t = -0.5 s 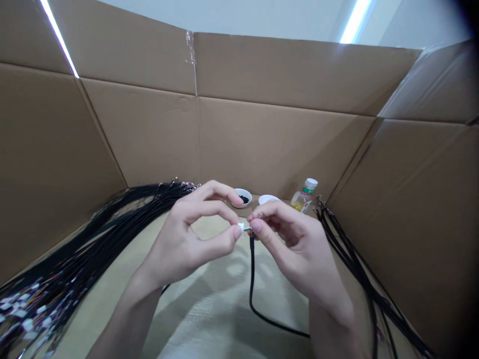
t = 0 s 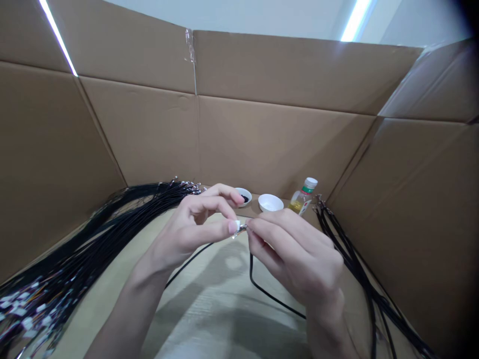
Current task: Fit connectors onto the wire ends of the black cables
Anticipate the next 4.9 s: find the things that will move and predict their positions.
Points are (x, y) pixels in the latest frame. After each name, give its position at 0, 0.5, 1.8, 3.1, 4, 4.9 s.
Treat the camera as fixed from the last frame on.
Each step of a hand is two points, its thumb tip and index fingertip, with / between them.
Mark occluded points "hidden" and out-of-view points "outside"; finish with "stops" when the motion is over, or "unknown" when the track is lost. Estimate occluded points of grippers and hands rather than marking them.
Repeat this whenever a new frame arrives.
black cable with loose coloured wire ends: (252, 281) (255, 284) (256, 264) (252, 285) (254, 273) (252, 273)
right hand: (251, 229)/(245, 240) (259, 234)/(247, 240) (254, 235)/(237, 234) (266, 230)/(246, 235) (257, 232)/(240, 230) (256, 227)/(240, 233)

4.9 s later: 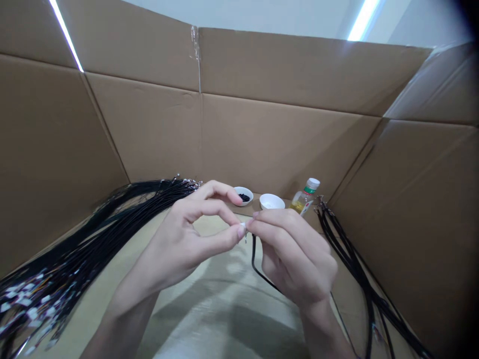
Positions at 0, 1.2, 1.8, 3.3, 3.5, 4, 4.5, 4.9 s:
black cable with loose coloured wire ends: (255, 269) (242, 287) (243, 277) (250, 224) (299, 270) (298, 255) (242, 279) (242, 276)
small white connector: (244, 226) (230, 208) (236, 206) (228, 194) (227, 195) (227, 197) (232, 207) (229, 216)
left hand: (248, 226)/(240, 238) (232, 206)/(231, 219) (229, 202)/(234, 203) (223, 192)/(227, 192) (223, 194)/(224, 194) (226, 188)/(224, 193) (233, 202)/(233, 208) (220, 194)/(223, 195)
right hand: (260, 225)/(244, 230) (244, 208)/(241, 213) (235, 208)/(236, 214) (230, 208)/(231, 205) (235, 208)/(226, 208) (240, 208)/(227, 204) (241, 202)/(233, 208) (233, 214)/(237, 220)

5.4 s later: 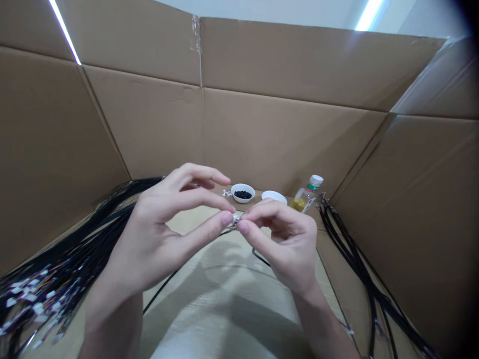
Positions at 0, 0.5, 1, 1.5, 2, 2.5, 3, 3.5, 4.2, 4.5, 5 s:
black cable with loose coloured wire ends: (257, 255) (253, 263) (256, 257) (250, 311) (249, 289) (249, 279) (249, 255) (251, 255) (254, 253) (247, 276) (248, 274)
small white connector: (235, 216) (232, 222) (244, 217) (242, 217) (242, 223) (237, 227) (243, 216) (245, 216) (245, 214) (247, 215) (242, 214)
left hand: (228, 213)/(234, 216) (227, 218)/(232, 225) (241, 207)/(242, 223) (242, 213)/(245, 233) (245, 217)/(241, 241) (245, 221)/(239, 242) (246, 215)/(244, 229) (247, 214)/(245, 229) (248, 211)/(247, 225) (248, 215)/(247, 227) (245, 211)/(241, 227)
right hand: (236, 222)/(240, 225) (236, 222)/(240, 228) (247, 215)/(253, 222) (261, 215)/(260, 225) (253, 229)/(248, 234) (251, 228)/(241, 232) (258, 216)/(243, 225) (256, 214)/(247, 224) (257, 219)/(257, 222) (258, 216)/(256, 224) (263, 213)/(254, 224)

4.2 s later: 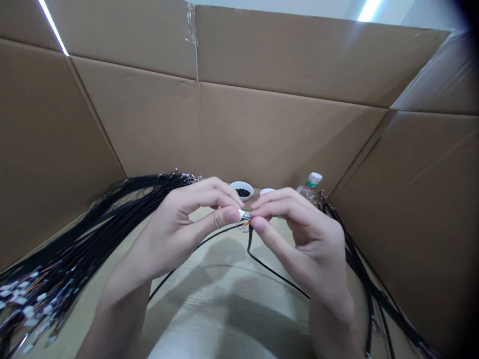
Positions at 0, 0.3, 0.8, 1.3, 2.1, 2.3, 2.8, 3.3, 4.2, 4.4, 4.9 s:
black cable with loose coloured wire ends: (251, 255) (244, 280) (244, 277) (248, 261) (250, 269) (250, 269) (250, 263) (248, 252) (260, 331) (262, 290) (294, 313)
small white connector: (242, 214) (244, 215) (239, 214) (240, 216) (241, 217) (240, 216) (240, 217) (239, 216) (249, 185) (255, 180) (253, 193)
right hand: (254, 219)/(254, 223) (255, 216)/(253, 225) (261, 212)/(251, 225) (263, 218)/(247, 225) (264, 215)/(248, 222) (262, 218)/(245, 223) (259, 221)/(244, 226) (248, 214)/(239, 219) (246, 193)/(243, 197) (250, 196)/(249, 193) (253, 214)/(251, 216)

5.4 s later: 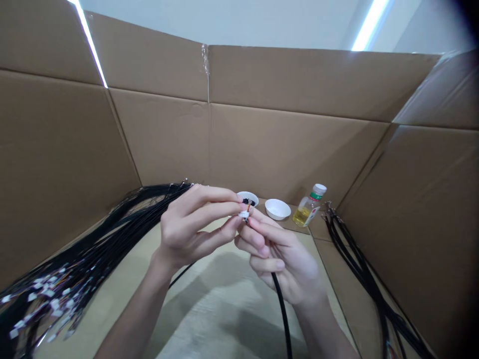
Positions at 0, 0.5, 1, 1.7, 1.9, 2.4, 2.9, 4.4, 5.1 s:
black cable with loose coloured wire ends: (282, 304) (278, 309) (276, 310) (260, 303) (263, 297) (277, 297) (279, 297) (278, 282) (266, 283)
small white connector: (245, 214) (239, 205) (235, 203) (239, 208) (255, 197) (302, 183) (309, 191) (329, 196) (301, 194)
black cable with fitted connector: (182, 273) (182, 273) (182, 273) (182, 273) (182, 273) (188, 267) (187, 254) (234, 209) (212, 207)
left hand: (238, 214)/(247, 211) (240, 203)/(239, 210) (236, 201)/(240, 215) (240, 207)/(241, 220) (246, 198)/(244, 213) (255, 231)/(251, 230) (258, 210)/(265, 209) (222, 184)/(209, 206) (184, 171)/(184, 204)
right hand: (252, 219)/(245, 212) (245, 215)/(246, 219) (244, 218)/(243, 225) (244, 209)/(247, 227) (259, 199)/(262, 217) (303, 188)/(304, 204) (290, 204)/(283, 209) (288, 217)/(289, 218) (268, 214)/(269, 217)

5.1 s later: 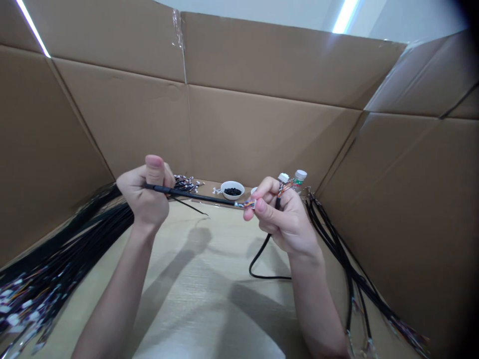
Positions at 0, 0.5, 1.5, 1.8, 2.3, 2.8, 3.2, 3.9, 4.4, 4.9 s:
black cable with loose coloured wire ends: (251, 267) (250, 266) (251, 292) (254, 299) (260, 302) (258, 286) (268, 291) (252, 283) (245, 265) (244, 267)
small white connector: (284, 177) (285, 190) (249, 193) (241, 197) (230, 199) (228, 192) (228, 191) (222, 188) stops
black cable with fitted connector: (191, 195) (190, 219) (208, 276) (208, 275) (211, 275) (207, 289) stops
right hand: (251, 199)/(253, 203) (244, 232)/(252, 224) (222, 230)/(228, 230) (218, 233)/(225, 233) (223, 233)/(226, 233) (238, 189)/(240, 193) (243, 190)/(241, 196) (238, 189)/(244, 190) (236, 200)/(233, 195) (235, 205)/(228, 199)

